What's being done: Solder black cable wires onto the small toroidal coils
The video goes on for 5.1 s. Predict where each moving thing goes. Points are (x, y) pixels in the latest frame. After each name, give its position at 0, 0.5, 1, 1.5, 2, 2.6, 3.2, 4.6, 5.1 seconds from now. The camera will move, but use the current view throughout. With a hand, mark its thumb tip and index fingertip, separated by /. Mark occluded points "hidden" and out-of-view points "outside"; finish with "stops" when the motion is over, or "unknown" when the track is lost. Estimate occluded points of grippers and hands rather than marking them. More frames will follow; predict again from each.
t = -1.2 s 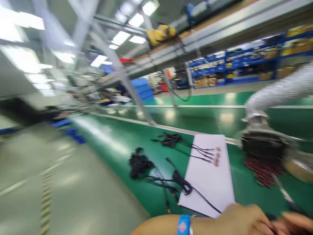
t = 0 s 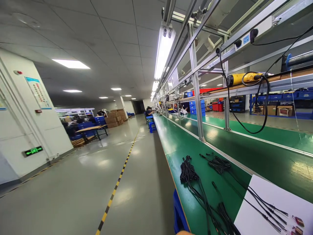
thin silver solder wire: hidden hidden (297, 132) (296, 129) (295, 130) (294, 135) (297, 135) hidden (307, 141)

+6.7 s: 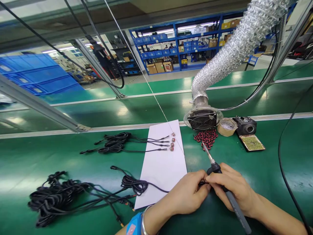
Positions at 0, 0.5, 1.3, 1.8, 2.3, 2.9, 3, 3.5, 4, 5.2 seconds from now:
soldering iron: (226, 189) (227, 190) (266, 190) (262, 186) (262, 191) (262, 195) (262, 194) (226, 186) (225, 186) (241, 189)
bundled black cable: (134, 185) (135, 184) (137, 184) (140, 182) (141, 182) (143, 182) stops
thin silver solder wire: (148, 84) (147, 85) (154, 93) (157, 101) (157, 102) (157, 102) (158, 103) (156, 101) (155, 102) (154, 103)
left hand: (208, 187)/(207, 190) (210, 187)/(208, 192) (207, 174)/(207, 178) (207, 174)/(208, 179) (208, 174)/(208, 180) (208, 174)/(208, 180) (208, 174)/(208, 180) (209, 176)/(207, 184) stops
right hand: (215, 182)/(207, 180) (217, 187)/(209, 183) (240, 181)/(234, 175) (240, 179)/(233, 177) (239, 184)/(232, 181) (242, 188)/(234, 181) (242, 186)/(234, 179) (217, 176)/(209, 174) (218, 179)/(208, 172) (228, 177)/(219, 169)

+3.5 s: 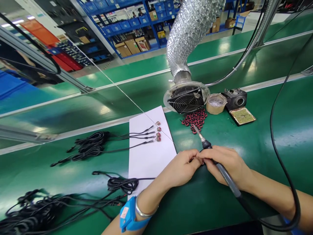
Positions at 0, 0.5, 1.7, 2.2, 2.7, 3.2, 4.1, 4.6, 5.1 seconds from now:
soldering iron: (219, 166) (217, 166) (233, 167) (264, 183) (262, 185) (265, 186) (223, 169) (223, 166) (236, 168)
bundled black cable: (123, 185) (123, 185) (125, 185) (126, 186) (126, 185) (127, 185) (127, 186) (127, 186) (129, 187)
right hand: (208, 158)/(199, 158) (210, 160)/(199, 156) (220, 157)/(209, 152) (242, 177)/(231, 171) (240, 179)/(229, 173) (244, 181)/(233, 171) (211, 160)/(202, 162) (212, 161)/(203, 155) (221, 158)/(211, 153)

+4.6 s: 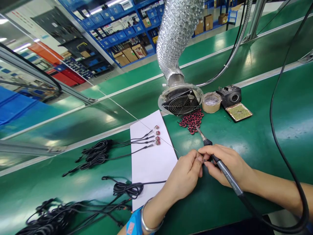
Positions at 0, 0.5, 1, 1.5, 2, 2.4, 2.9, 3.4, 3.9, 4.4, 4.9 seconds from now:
soldering iron: (220, 164) (232, 166) (261, 168) (261, 168) (261, 171) (264, 171) (262, 152) (232, 140) (224, 157) (229, 150) (228, 153)
bundled black cable: (128, 190) (130, 191) (133, 190) (134, 190) (134, 189) (134, 189) (131, 191) (129, 191) (128, 191) stops
small red toroidal coil: (205, 157) (205, 157) (205, 157) (205, 157) (205, 157) (205, 157) (205, 157) (205, 157) (207, 157) (218, 158) (219, 158)
thin silver solder wire: (108, 97) (104, 98) (106, 100) (109, 99) (111, 100) (111, 101) (105, 95) (92, 89) (88, 87) (83, 70) (84, 74)
left hand: (201, 156)/(202, 167) (203, 156)/(201, 163) (203, 153)/(203, 161) (204, 153)/(204, 161) (205, 154)/(204, 163) (205, 154)/(204, 162) (206, 157)/(204, 165) (202, 170)/(203, 159) (203, 170)/(205, 157) (203, 167)/(208, 165) (206, 169)/(213, 166)
right hand: (209, 160)/(199, 155) (217, 156)/(207, 152) (240, 163)/(230, 157) (240, 163)/(231, 159) (240, 166)/(231, 161) (242, 165)/(233, 161) (238, 144)/(231, 135) (219, 134)/(213, 131) (210, 157)/(205, 155) (215, 164)/(210, 147) (216, 160)/(211, 154)

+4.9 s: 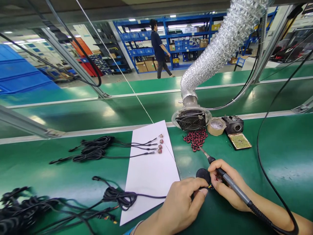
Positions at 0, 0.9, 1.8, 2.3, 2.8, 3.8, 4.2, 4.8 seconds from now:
soldering iron: (227, 178) (225, 181) (226, 184) (229, 184) (233, 185) (232, 183) (232, 187) (236, 193)
thin silver solder wire: (128, 84) (130, 85) (128, 71) (125, 69) (122, 67) (135, 85) (138, 90) (139, 88)
right hand: (214, 183)/(211, 176) (215, 189)/(206, 176) (213, 191)/(202, 176) unknown

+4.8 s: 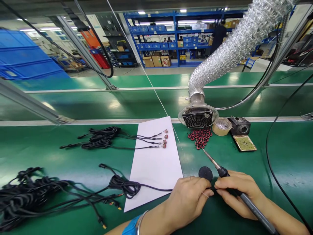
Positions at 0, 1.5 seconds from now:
bundled black cable: (125, 186) (109, 178)
thin silver solder wire: (150, 82) (132, 84)
left hand: (210, 190)/(211, 190) (83, 180)/(97, 172)

